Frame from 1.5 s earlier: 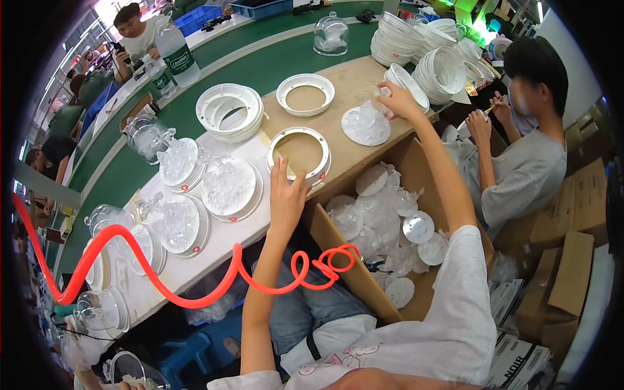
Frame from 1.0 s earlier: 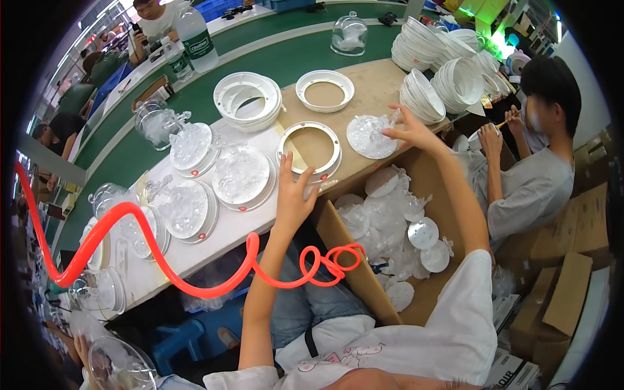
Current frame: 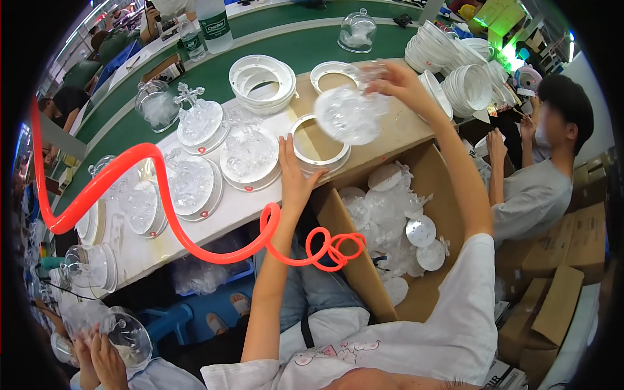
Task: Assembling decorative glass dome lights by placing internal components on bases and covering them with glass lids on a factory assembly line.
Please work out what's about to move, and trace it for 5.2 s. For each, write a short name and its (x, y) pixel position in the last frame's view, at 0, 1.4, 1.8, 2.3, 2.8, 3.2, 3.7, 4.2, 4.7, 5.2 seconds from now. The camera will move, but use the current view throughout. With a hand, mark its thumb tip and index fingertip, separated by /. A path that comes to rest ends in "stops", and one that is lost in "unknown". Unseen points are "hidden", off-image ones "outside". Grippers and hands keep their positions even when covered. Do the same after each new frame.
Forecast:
clear cross ornament on white disc: (349, 111) (320, 134) (321, 134) (322, 134) (322, 133) (319, 135) (323, 135) stops
right hand: (373, 86)/(364, 71) (327, 108)/(318, 93) (331, 109)/(323, 96) (337, 113)/(326, 95) (322, 107)/(329, 100) (319, 107)/(323, 103) (325, 108)/(327, 103) (325, 109)/(327, 102) (322, 110)/(324, 100) (321, 112)/(319, 99)

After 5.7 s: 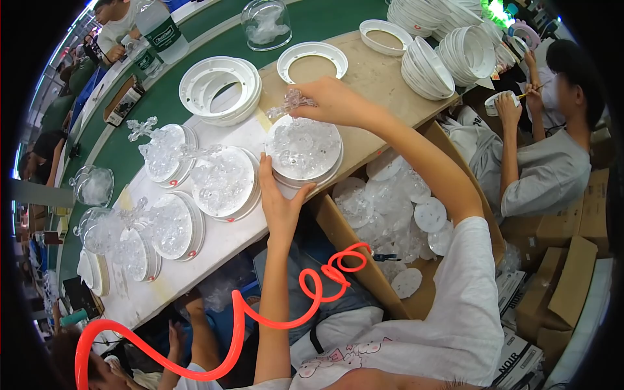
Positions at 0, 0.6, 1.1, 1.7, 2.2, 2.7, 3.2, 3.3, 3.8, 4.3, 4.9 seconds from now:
clear cross ornament on white disc: (304, 144) (304, 144) (303, 143) (305, 144) (304, 141) (296, 136) (277, 132) (282, 130) (278, 134) stops
white ring base: (305, 157) (305, 157) (305, 157) (305, 157) (305, 157) (299, 151) (281, 146) (286, 144) (279, 148) stops
clear glass dome with knob: (265, 24) (265, 24) (265, 24) (265, 24) (265, 24) (265, 24) (265, 24) (265, 24) (265, 24) (265, 24) (213, 54)
crumpled clear plastic bag: (266, 29) (266, 29) (266, 29) (266, 29) (266, 29) (266, 29) (266, 29) (266, 29) (266, 29) (266, 29) (213, 61)
right hand: (292, 116)/(290, 98) (294, 113)/(290, 94) (294, 114)/(291, 93) (297, 115)/(297, 95) (308, 121)/(305, 81) (324, 169)/(327, 109) (311, 164)/(307, 95) (316, 159)/(315, 94) (361, 179)/(369, 139) (304, 130)/(301, 112) (203, 37)/(207, 26)

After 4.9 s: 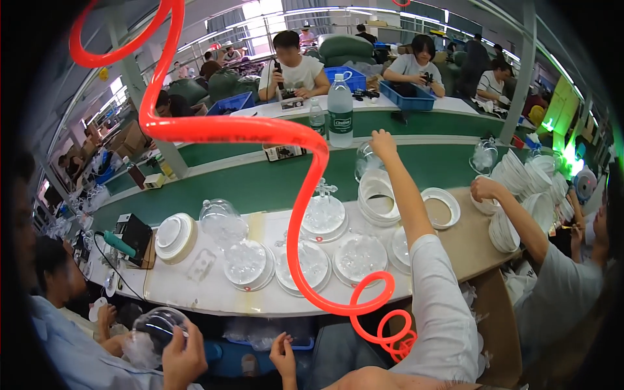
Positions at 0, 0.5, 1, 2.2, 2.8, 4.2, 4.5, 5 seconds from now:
clear glass dome with knob: (371, 161) (358, 145) (333, 147) (484, 254) (430, 207) (418, 230) stops
crumpled clear plastic bag: (369, 167) (355, 152) (285, 134) hidden hidden hidden hidden hidden
left hand: (284, 341)/(282, 335) (294, 330)/(294, 323) (261, 165)/(241, 152) (294, 342)/(293, 338) (370, 305)/(374, 293) (397, 285)/(396, 262) (397, 285)/(397, 261) unknown
right hand: (368, 143)/(373, 136) (383, 132)/(387, 138) (357, 150)/(347, 149) (529, 250)/(528, 239) (446, 170)/(444, 163) (425, 207)/(421, 201) stops

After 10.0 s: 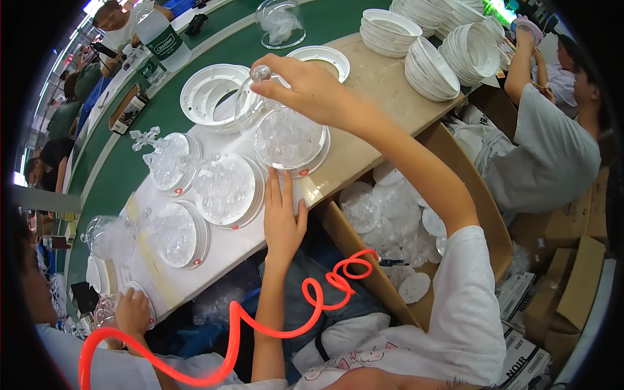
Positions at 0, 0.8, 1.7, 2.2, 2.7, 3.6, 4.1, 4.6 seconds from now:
clear glass dome with knob: (278, 118) (283, 119) (283, 119) (285, 116) (284, 116) (286, 115) (288, 117) (302, 127)
right hand: (257, 91)/(260, 73) (271, 96)/(270, 77) (272, 91)/(272, 71) (296, 148)/(303, 63) (291, 144)/(294, 64) (246, 103)/(261, 57) (299, 98)/(302, 101) (307, 110)/(307, 104)

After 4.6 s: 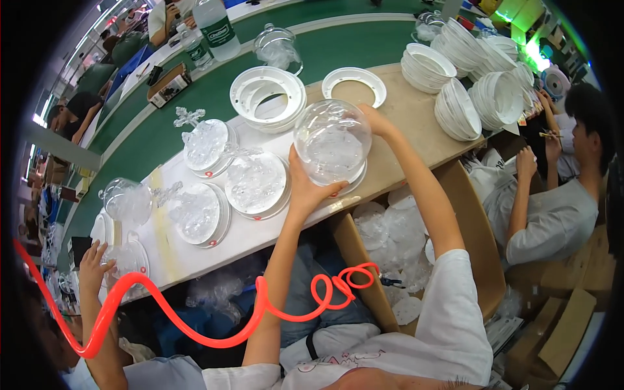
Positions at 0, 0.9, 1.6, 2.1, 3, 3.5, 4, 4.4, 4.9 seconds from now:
clear cross ornament on white disc: (334, 155) (334, 155) (341, 164) (346, 169) (347, 169) (351, 165) stops
white ring base: (335, 167) (335, 167) (342, 176) (345, 180) (349, 180) stops
clear glass dome with knob: (332, 141) (329, 143) (346, 154) (352, 154) stops
left hand: (345, 184)/(297, 141) (344, 184)/(296, 144) (296, 145)/(308, 134) (316, 173)/(306, 150) (326, 176)/(320, 158) (325, 178)/(320, 159) (325, 180)/(317, 160) (327, 180)/(316, 154) (358, 193)/(322, 137)
right hand: (339, 127)/(339, 122) (313, 110)/(309, 109) (333, 126)/(320, 126) (349, 127)/(335, 116) (355, 115)/(349, 105) (341, 117)/(341, 105) (339, 121)/(341, 107) stops

